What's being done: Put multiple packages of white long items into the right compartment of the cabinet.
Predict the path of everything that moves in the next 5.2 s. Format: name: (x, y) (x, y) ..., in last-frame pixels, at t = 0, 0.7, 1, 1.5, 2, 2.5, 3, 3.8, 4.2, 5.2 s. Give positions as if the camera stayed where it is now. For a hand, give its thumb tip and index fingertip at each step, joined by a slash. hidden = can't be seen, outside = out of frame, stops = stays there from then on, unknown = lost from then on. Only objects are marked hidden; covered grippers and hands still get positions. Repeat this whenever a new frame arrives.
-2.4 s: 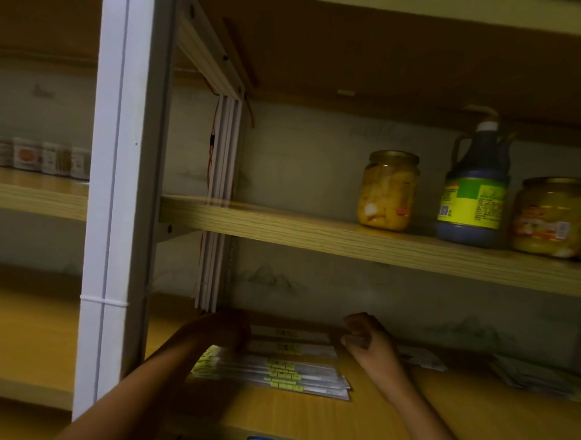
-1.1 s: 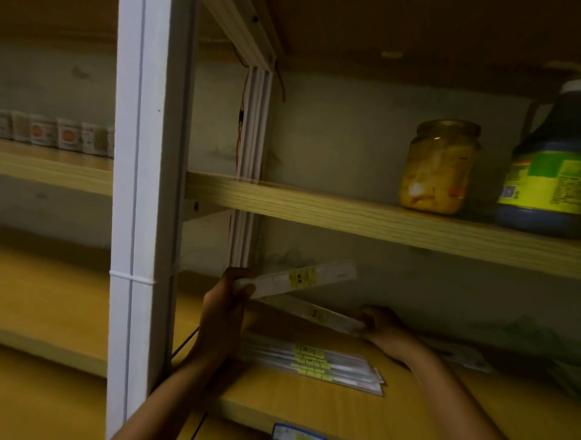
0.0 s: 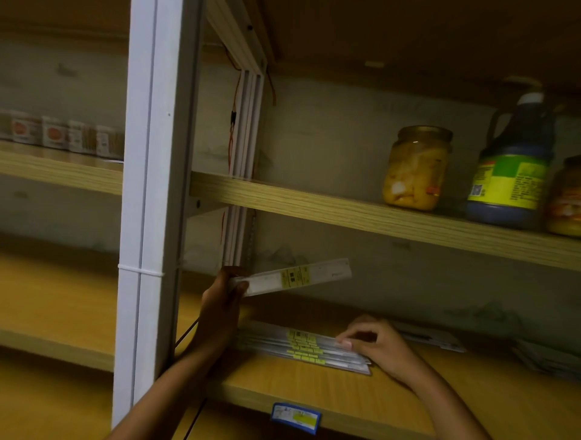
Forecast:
long ruler pack with yellow label: (294, 277) (298, 324) (307, 333) stops
white packaged ruler: (422, 333) (422, 333) (422, 333) (422, 333) (422, 333) (424, 331) (426, 332) (433, 331) (442, 373) (441, 380)
white packaged ruler: hidden hidden hidden hidden hidden hidden hidden hidden (426, 333) (415, 325)
left hand: (244, 285)/(244, 278) (253, 304)/(256, 299) (265, 313)/(258, 308) (322, 305)/(331, 290) (400, 312)/(398, 307) (386, 314)/(385, 302) (385, 312)/(385, 306) (375, 313)/(375, 297) (382, 319)/(386, 313) (377, 323)/(379, 317)
right hand: (341, 342)/(337, 340) (372, 311)/(366, 309) (372, 315)/(366, 316) (436, 322)/(432, 310) (470, 326)/(459, 311) (460, 332)/(450, 331) (456, 341)/(465, 335) (477, 341)/(471, 332) (493, 374)/(488, 368) (482, 345)/(481, 346)

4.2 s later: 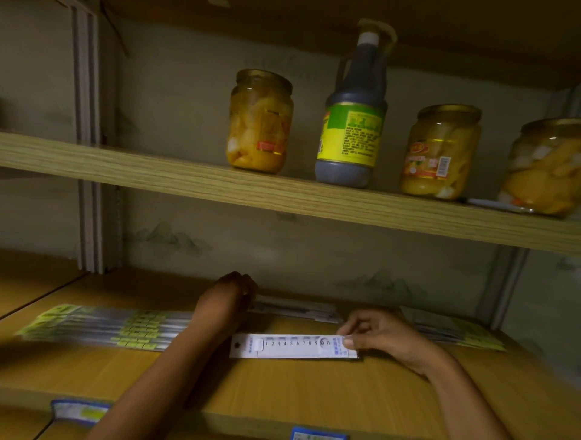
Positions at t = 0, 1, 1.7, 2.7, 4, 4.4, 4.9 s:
white packaged ruler: (295, 307) (286, 299) (285, 284) (295, 278) (291, 274) (290, 275) (294, 284)
left hand: (249, 295)/(256, 289) (247, 300)/(255, 293) (249, 284)/(257, 283) (251, 277)/(258, 275) (246, 275)/(254, 274) (246, 274)/(254, 272) (249, 281)/(256, 280)
right hand: (343, 343)/(344, 337) (340, 314)/(344, 315) (347, 312)/(349, 314) (332, 296)/(329, 294) (330, 300)/(328, 306) (332, 299)/(328, 304) (332, 296)/(329, 292)

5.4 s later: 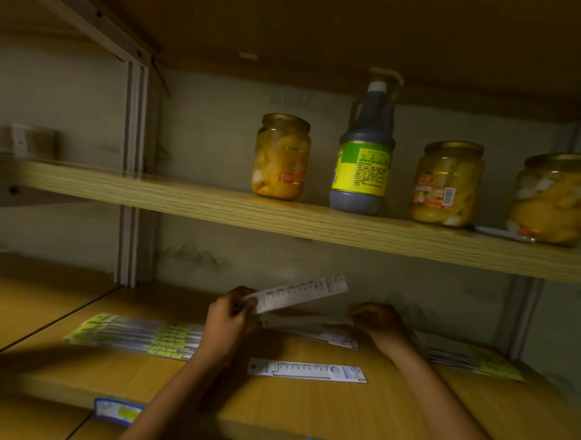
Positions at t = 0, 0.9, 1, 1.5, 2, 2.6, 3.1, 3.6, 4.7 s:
white packaged ruler: (297, 292) (294, 284) (292, 286) (303, 308) (311, 360) (310, 370) stops
white packaged ruler: (307, 320) (314, 327) (306, 342) (299, 367) (284, 371) hidden hidden hidden hidden
white packaged ruler: hidden hidden hidden (310, 331) (310, 331) (310, 331) (310, 331) (307, 324) (265, 288)
white packaged ruler: hidden hidden hidden hidden hidden hidden hidden (317, 339) (305, 325)
left hand: (255, 298)/(261, 298) (249, 296)/(254, 294) (248, 297)/(253, 295) (258, 306)/(262, 309) (271, 335)/(273, 336) (276, 328)/(277, 322) (275, 316)/(276, 310) (278, 320)/(281, 303) (233, 291)/(231, 290)
right hand: (348, 317)/(349, 313) (364, 336)/(368, 321) (357, 346)/(359, 331) (351, 365)/(348, 357) (366, 353)/(364, 341) (366, 336)/(365, 317) (364, 340)/(362, 321) (375, 346)/(375, 328) (334, 331)/(338, 323)

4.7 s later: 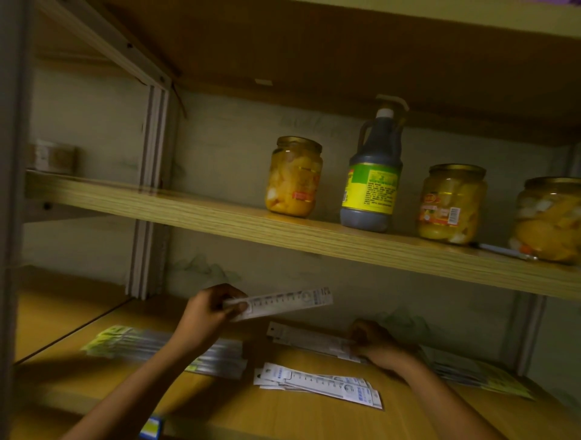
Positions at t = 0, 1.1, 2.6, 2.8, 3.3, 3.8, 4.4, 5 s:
white packaged ruler: (280, 302) (321, 384) hidden hidden hidden hidden hidden hidden
white packaged ruler: (313, 339) (341, 308) (315, 379) (314, 379) (314, 379) (314, 379) hidden hidden
white packaged ruler: hidden (322, 350) (322, 350) (322, 350) (319, 341) (318, 336) (327, 389) (326, 387)
left hand: (247, 304)/(245, 303) (279, 365)/(282, 349) (282, 333)/(284, 330) (286, 332)/(289, 329) (288, 335)/(290, 322) (287, 324)/(286, 316) (282, 355)/(289, 347) (282, 356)/(275, 351)
right hand: (343, 345)/(346, 337) (374, 324)/(375, 315) (359, 377)/(359, 371) (372, 373)/(372, 368) (399, 379)/(398, 375) (390, 367)/(389, 358) (389, 355)/(389, 348) (429, 375)/(429, 367)

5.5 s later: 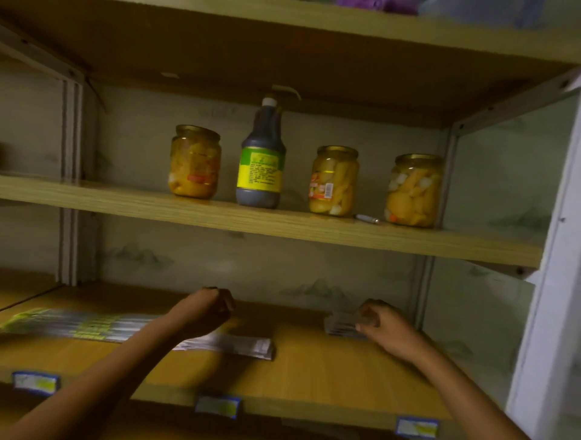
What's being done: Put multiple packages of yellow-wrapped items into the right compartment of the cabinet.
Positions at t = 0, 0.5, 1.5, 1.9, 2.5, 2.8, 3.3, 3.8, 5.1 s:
yellow-topped set square pack: (350, 323) (350, 323) (371, 321) (383, 316) (406, 296) (411, 297) (405, 302) (405, 301) (390, 387)
yellow-topped set square pack: hidden hidden hidden (364, 332) (367, 328) (356, 325) (344, 319) (352, 321) (365, 319)
left hand: (228, 310)/(232, 309) (326, 310)/(328, 303) (326, 313)/(322, 306) (337, 313)/(332, 308) (339, 318)/(328, 316) (325, 306)/(318, 306) (322, 296)/(309, 294) (333, 303)/(326, 305) (335, 308)/(330, 310)
right hand: (357, 324)/(357, 315) (407, 317)/(403, 309) (385, 331)/(385, 312) (395, 332)/(400, 310) (424, 312)/(421, 301) (425, 312)/(425, 303) (416, 318)/(415, 305) (418, 318)/(419, 303) (404, 394)/(403, 357)

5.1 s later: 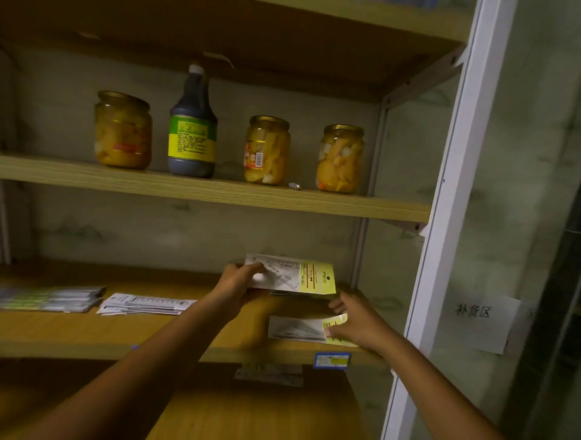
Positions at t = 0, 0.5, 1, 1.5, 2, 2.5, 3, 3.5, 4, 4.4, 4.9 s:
yellow-topped set square pack: (310, 329) (295, 336) hidden hidden hidden hidden hidden hidden hidden hidden hidden
yellow-topped set square pack: (292, 275) (319, 319) (320, 331) stops
yellow-topped set square pack: (310, 281) (310, 281) (310, 281) (310, 281) (304, 277) (298, 277) (286, 254) (260, 239) (248, 240) (251, 244) (255, 249)
left hand: (266, 267)/(264, 270) (293, 302)/(291, 299) (296, 317)/(280, 308) (280, 273)/(268, 265) (277, 280)/(270, 272) (271, 279)/(267, 275) (262, 259)/(262, 257) (240, 246)/(233, 238) (234, 251)/(225, 238) (235, 256)/(230, 245) (238, 259)/(234, 248)
right hand: (325, 335)/(327, 306) (362, 282)/(360, 270) (353, 284)/(355, 270) (342, 292)/(343, 279) (334, 285)/(337, 271) (334, 279)/(338, 267) (333, 277)/(337, 270) (321, 294)/(331, 278) (322, 296)/(331, 277) (323, 295)/(333, 281) (335, 280)/(333, 271)

